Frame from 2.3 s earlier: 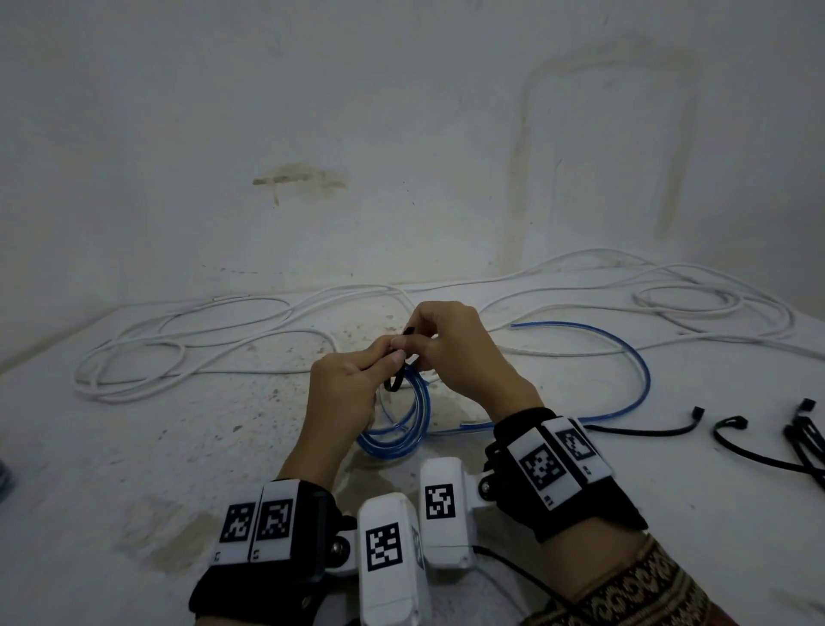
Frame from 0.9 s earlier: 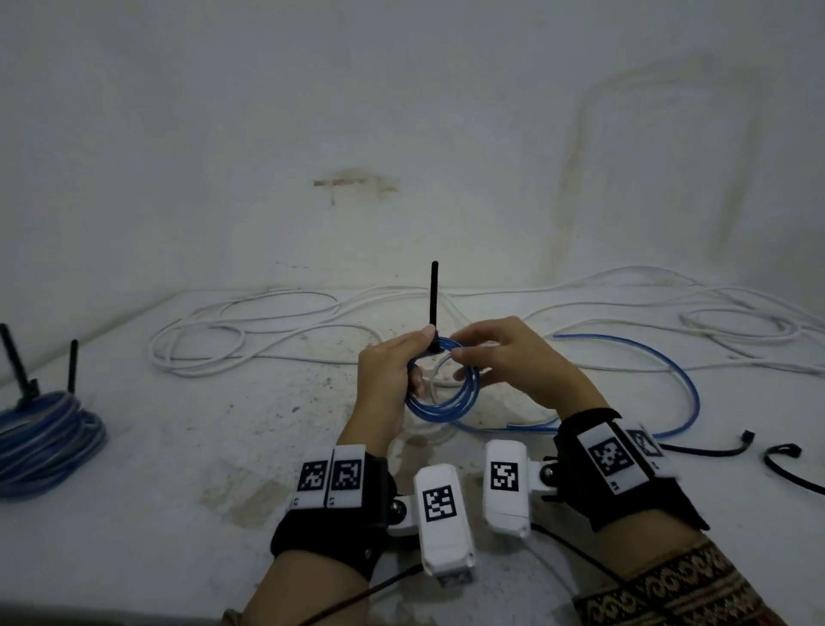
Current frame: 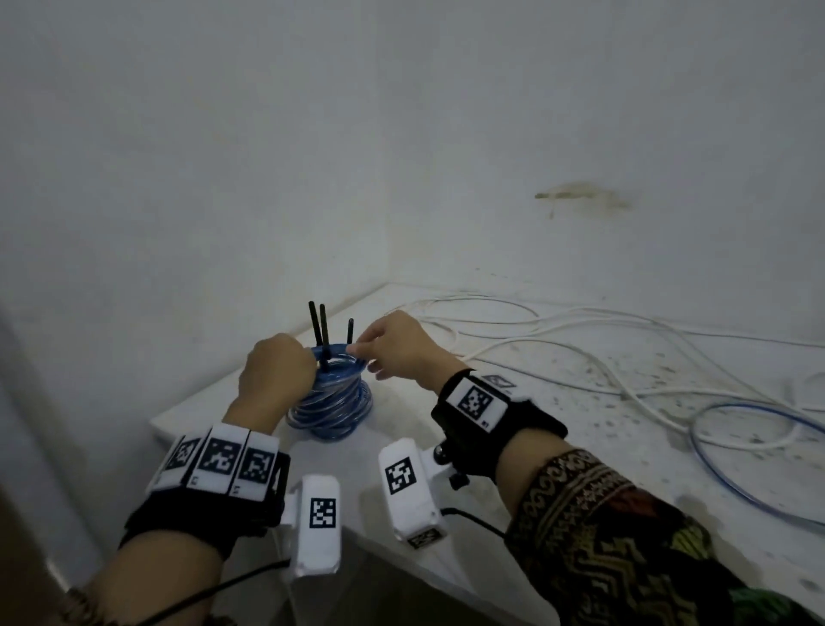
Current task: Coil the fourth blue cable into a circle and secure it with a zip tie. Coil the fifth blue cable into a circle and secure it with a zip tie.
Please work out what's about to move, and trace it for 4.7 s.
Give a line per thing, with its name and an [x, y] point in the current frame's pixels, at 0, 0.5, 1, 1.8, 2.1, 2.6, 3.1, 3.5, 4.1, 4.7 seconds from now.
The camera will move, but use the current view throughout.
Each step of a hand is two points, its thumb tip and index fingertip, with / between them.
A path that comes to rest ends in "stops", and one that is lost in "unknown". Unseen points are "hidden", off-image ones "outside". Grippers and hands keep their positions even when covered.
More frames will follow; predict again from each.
coiled blue cable: [333, 365] [329, 360] [305, 358] [305, 358] [305, 358] [305, 358] [305, 358] [305, 358] hidden hidden
black zip tie: [324, 336] [315, 324] [307, 332] [307, 332] hidden hidden hidden hidden hidden hidden
blue cable: [748, 458] [748, 458] [748, 458] outside outside outside [769, 386] [798, 394] outside outside
left hand: [298, 352]/[297, 371] [319, 323]/[297, 361] [530, 348]/[507, 346] [714, 381]/[732, 377] [633, 324]/[659, 332] [614, 290]/[634, 311] [527, 331]/[541, 333] [573, 328]/[521, 302] [733, 365]/[739, 363] [686, 357]/[696, 386]
right hand: [350, 344]/[356, 356] [352, 340]/[362, 340] [615, 411]/[647, 395] [736, 388]/[735, 394] [763, 375]/[766, 349] [776, 370]/[811, 334] [777, 441]/[760, 429] [789, 441]/[762, 431] [770, 354]/[755, 368] outside/[816, 332]

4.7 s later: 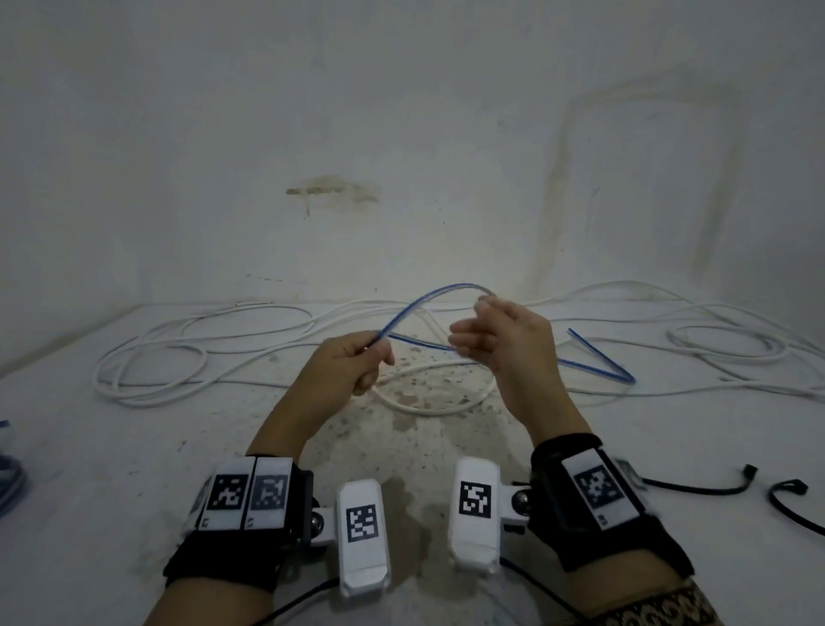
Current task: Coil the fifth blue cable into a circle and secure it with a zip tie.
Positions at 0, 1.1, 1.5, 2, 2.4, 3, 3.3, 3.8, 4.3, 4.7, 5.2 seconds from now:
blue cable: [451, 329] [427, 343] [422, 340] [407, 348] [413, 383] [417, 378] [409, 370] [404, 348] [423, 370] [426, 383] [421, 402]
left hand: [382, 343]/[390, 369] [384, 378]/[419, 341] [392, 327]/[415, 322] [355, 313]/[364, 331] [394, 334]/[393, 357] [403, 328]/[404, 361] [380, 315]/[385, 339] [313, 297]/[315, 316] [380, 336]/[374, 350] [403, 356]/[396, 368] [403, 374]/[395, 382]
right hand: [476, 306]/[471, 301] [452, 306]/[440, 313] [438, 317]/[427, 322] [395, 347]/[410, 330] [413, 334]/[388, 325] [422, 324]/[410, 319] [418, 319]/[411, 305] [397, 367]/[402, 414] [433, 359]/[418, 371] [427, 360]/[406, 375] [401, 385]/[395, 403]

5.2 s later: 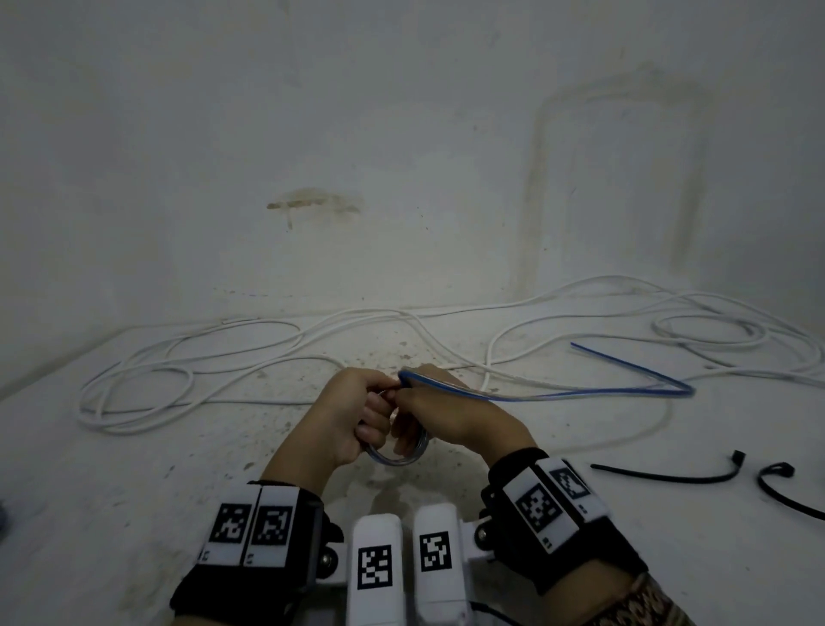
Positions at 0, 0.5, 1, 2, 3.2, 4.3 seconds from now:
blue cable: [410, 410] [419, 422] [403, 430] [402, 399] [348, 342] [397, 369]
left hand: [392, 383]/[384, 392] [451, 405]/[464, 379] [324, 373]/[342, 361] [377, 373]/[388, 399] [313, 305]/[321, 337] [368, 331]/[367, 359]
right hand: [391, 395]/[385, 413] [404, 405]/[398, 425] [399, 404]/[422, 427] [414, 363]/[425, 384] [339, 443]/[322, 460] [451, 321]/[437, 339]

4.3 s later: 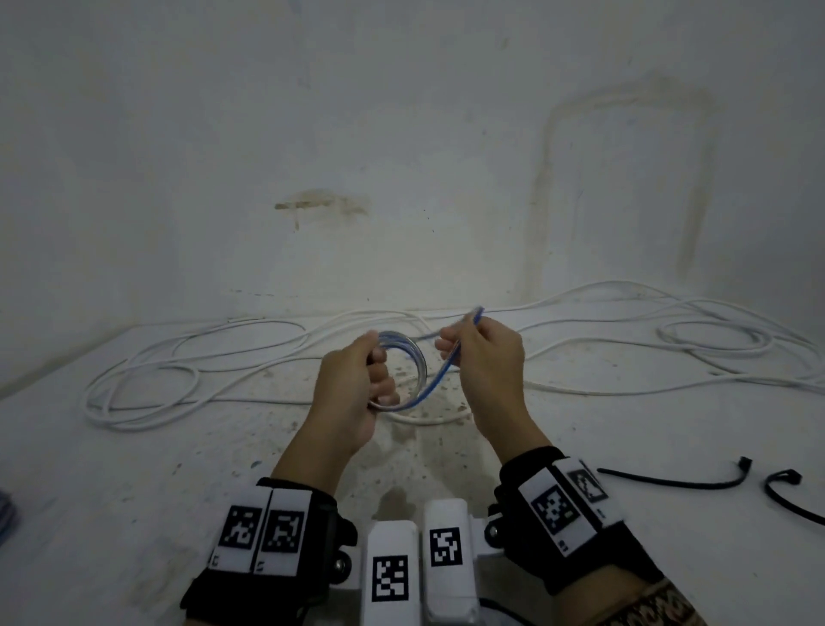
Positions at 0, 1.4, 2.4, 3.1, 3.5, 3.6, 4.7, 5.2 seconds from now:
blue cable: [405, 370] [414, 380] [435, 418] [428, 366] [405, 347] [369, 333] [399, 366] [390, 381]
left hand: [377, 332]/[375, 359] [385, 345]/[380, 370] [376, 372]/[373, 339] [405, 342]/[438, 361] [376, 325]/[389, 345] [340, 316]/[353, 338] [372, 337]/[373, 361] [371, 350]/[363, 371]
right hand: [459, 324]/[444, 341] [448, 325]/[442, 322] [426, 379]/[425, 392] [454, 335]/[444, 336] [420, 344]/[438, 293] [419, 336]/[422, 308] [400, 328]/[405, 350] [390, 363]/[391, 350]

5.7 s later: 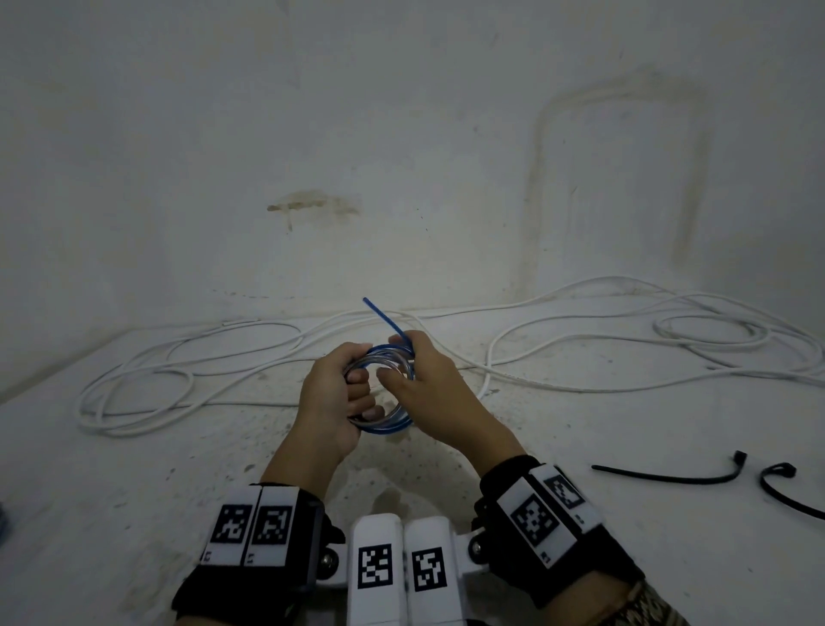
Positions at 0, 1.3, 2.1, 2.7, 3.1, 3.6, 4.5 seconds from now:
blue cable: [383, 387] [387, 398] [409, 404] [418, 389] [408, 388] [408, 402] [406, 407]
left hand: [369, 347]/[354, 376] [375, 354]/[365, 378] [388, 380]/[403, 394] [415, 353]/[431, 372] [387, 335]/[400, 367] [391, 355]/[386, 380] [395, 358]/[387, 388]
right hand: [381, 362]/[386, 336] [381, 381]/[377, 374] [405, 375]/[400, 376] [419, 352]/[428, 365] [389, 354]/[411, 364] [385, 354]/[420, 390] [656, 418]/[652, 409]

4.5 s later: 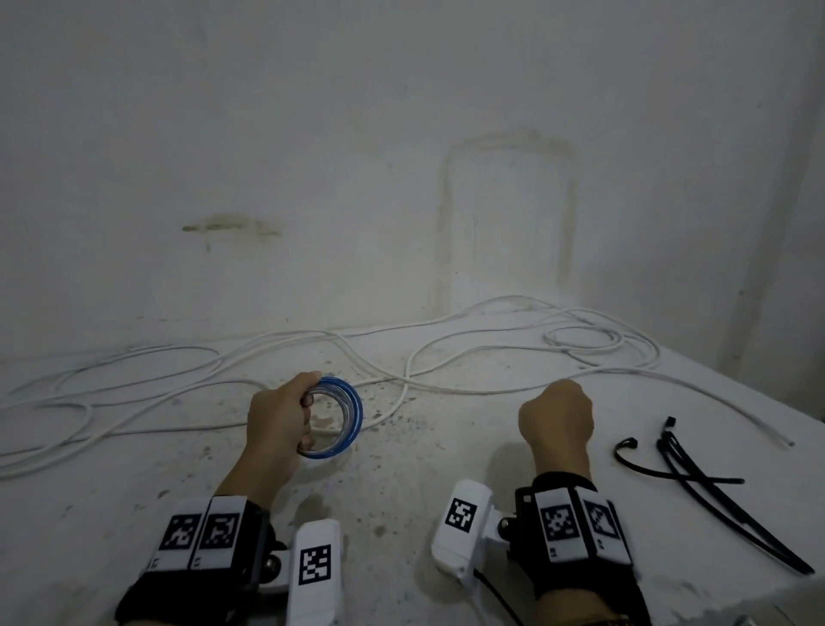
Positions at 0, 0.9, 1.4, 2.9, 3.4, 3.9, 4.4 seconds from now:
blue cable: [329, 417] [284, 411] [289, 406] [317, 412] [312, 418] [314, 419] [309, 425]
black zip tie: hidden [334, 367] [323, 374] [301, 373] [311, 376] [317, 374] [321, 377]
left hand: [317, 372]/[310, 400] [265, 371]/[270, 402] [270, 364]/[275, 398] [298, 365]/[299, 355] [297, 368]/[300, 351] [309, 368]/[308, 348] [309, 375]/[304, 357]
right hand: [537, 409]/[535, 403] [344, 353]/[358, 303] [324, 369]/[335, 333] [317, 399]/[330, 391] [314, 392]/[324, 369] [324, 375]/[324, 351] [328, 370]/[328, 350]

